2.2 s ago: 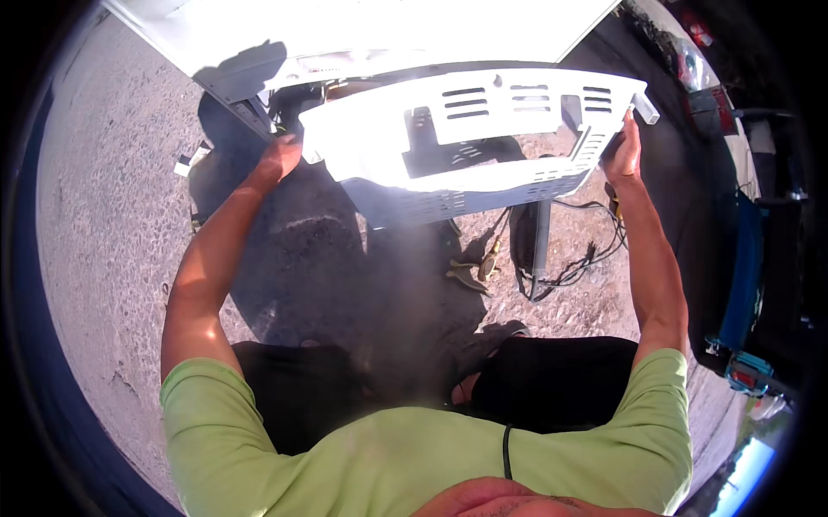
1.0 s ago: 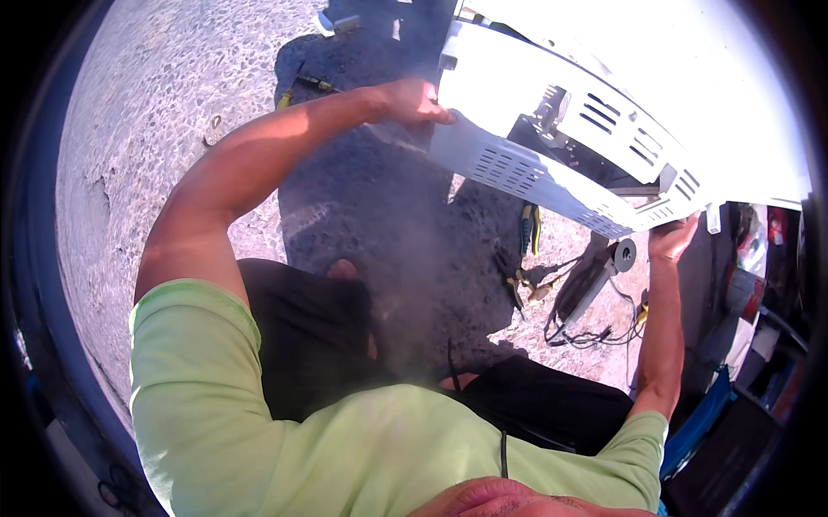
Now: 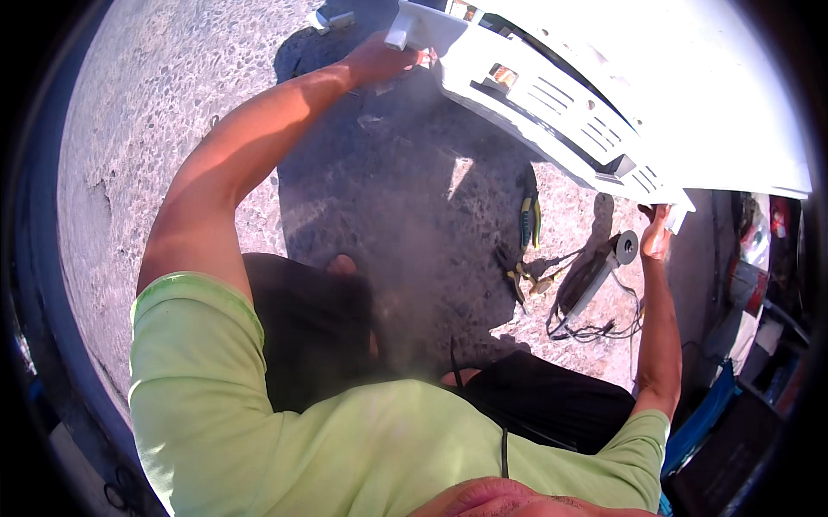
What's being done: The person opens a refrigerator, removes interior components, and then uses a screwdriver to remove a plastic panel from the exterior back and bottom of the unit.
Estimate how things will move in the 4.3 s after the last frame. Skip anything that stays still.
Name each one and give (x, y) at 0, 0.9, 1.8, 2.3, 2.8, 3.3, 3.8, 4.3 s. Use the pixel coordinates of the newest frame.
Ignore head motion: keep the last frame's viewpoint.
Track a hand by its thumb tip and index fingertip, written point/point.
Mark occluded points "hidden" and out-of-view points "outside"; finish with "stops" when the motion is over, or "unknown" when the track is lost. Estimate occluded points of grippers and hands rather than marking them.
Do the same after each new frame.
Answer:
white vented plastic panel: (550, 119) (569, 113) (559, 103) (553, 100) (551, 101) (558, 99) stops
left hand: (427, 57)/(420, 53) (458, 43)/(432, 35) (448, 35)/(432, 19) (450, 24)/(443, 23) (443, 16)/(428, 10) (448, 3)/outside (458, 2)/outside (458, 1)/(441, 3)
right hand: (663, 202)/(661, 190) (671, 194)/(666, 185) (659, 178)/(652, 181) stops

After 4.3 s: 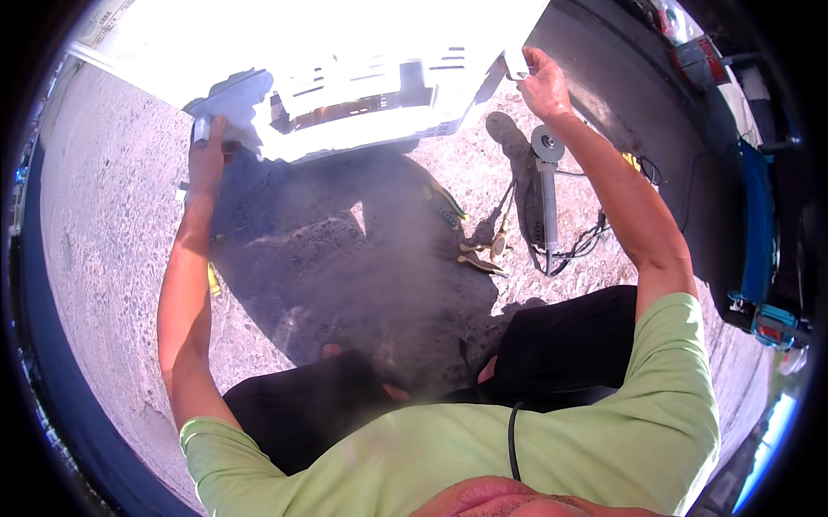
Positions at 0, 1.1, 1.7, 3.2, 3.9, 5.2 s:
white vented plastic panel: (358, 103) (372, 93) (393, 92) (361, 99) (351, 99) (351, 102)
left hand: (224, 117)/(225, 123) (228, 106)/(223, 100) (233, 116)/(226, 108) (210, 134)/(202, 129) stops
right hand: (508, 66)/(515, 54) (526, 59)/(531, 56) (530, 60)/(538, 56) (482, 98)/(487, 85) (464, 109)/(441, 120) (465, 118)/(444, 122)

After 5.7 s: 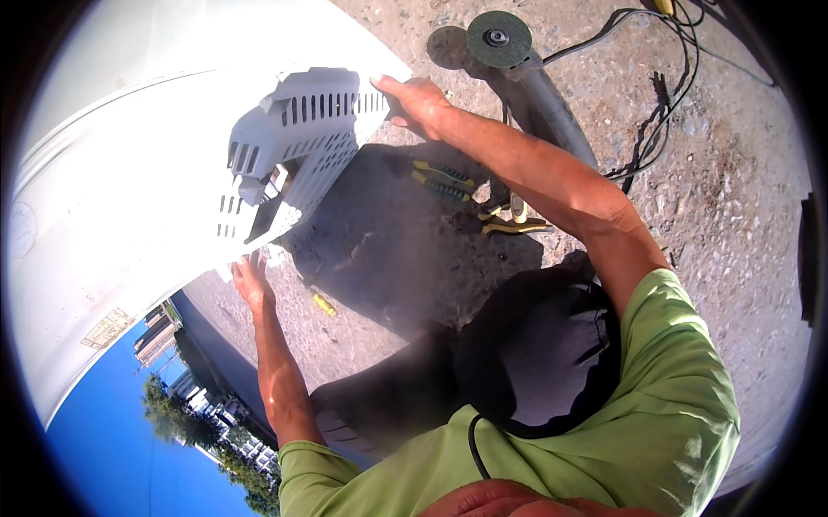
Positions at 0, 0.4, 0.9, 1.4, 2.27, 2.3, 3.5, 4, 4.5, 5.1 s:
white vented plastic panel: (291, 155) (290, 155) (287, 155) (288, 153) (301, 151) (294, 153) (279, 183) (282, 167) stops
left hand: (237, 258)/(239, 249) (237, 259)/(238, 250) (238, 257)/(238, 248) (239, 256)/(238, 247) (245, 247)/(244, 244) (245, 244)/(244, 241) (253, 256)/(251, 247) (298, 274)/(299, 270) (304, 258)/(303, 252) (305, 244)/(305, 241)
right hand: (374, 79)/(378, 94) (374, 82)/(381, 98) (376, 77)/(384, 99) (369, 87)/(390, 91) (384, 175)/(386, 159) (367, 182)/(369, 166) (266, 189)/(284, 168) (278, 170)/(294, 159) (273, 171)/(289, 167) (270, 169)/(289, 167)

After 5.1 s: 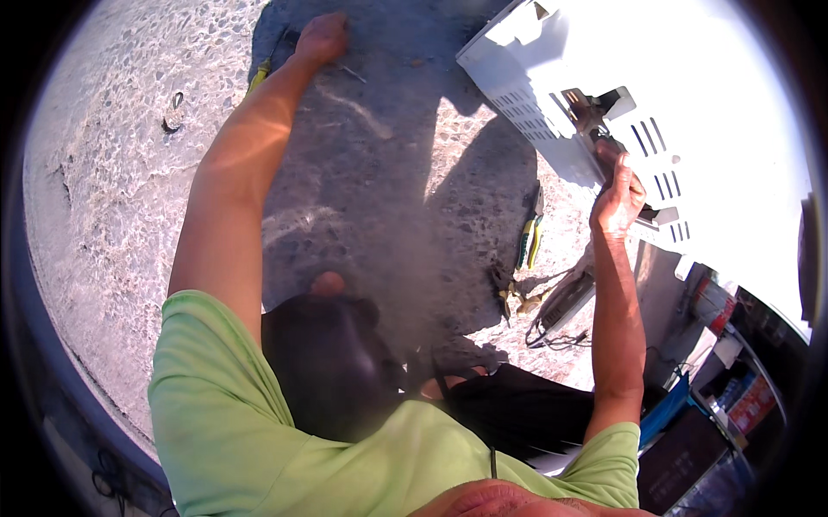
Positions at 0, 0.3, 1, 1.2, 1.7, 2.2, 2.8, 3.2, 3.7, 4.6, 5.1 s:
white vented plastic panel: (605, 145) (605, 143) (604, 141) (598, 134) (593, 143) (595, 142) (597, 145) (599, 141) (605, 143) (621, 146) (623, 161)
yellow-handled screwdriver: (261, 72) (261, 72) (261, 72) (261, 72) (261, 72) (261, 72) (333, 123) (392, 169) (623, 252) (656, 210) (652, 204)
left hand: (344, 28)/(342, 24) (342, 25)/(340, 23) (365, 53)/(367, 50) (361, 64)/(364, 55) (430, 168)/(433, 162) (392, 88)/(387, 80) (299, 75)/(296, 71) (404, 149)/(402, 141) (564, 254)/(572, 248) (619, 181)/(632, 184) (615, 176)/(630, 176)
right hand: (625, 157)/(602, 151) (623, 155)/(603, 149) (621, 157)/(605, 148) (614, 161)/(600, 154) (608, 148)/(592, 162) (604, 145)/(587, 143) (609, 145)/(591, 143) (605, 140)/(588, 139) (610, 142)/(590, 143) (586, 153)/(576, 136) (590, 172)/(582, 155)

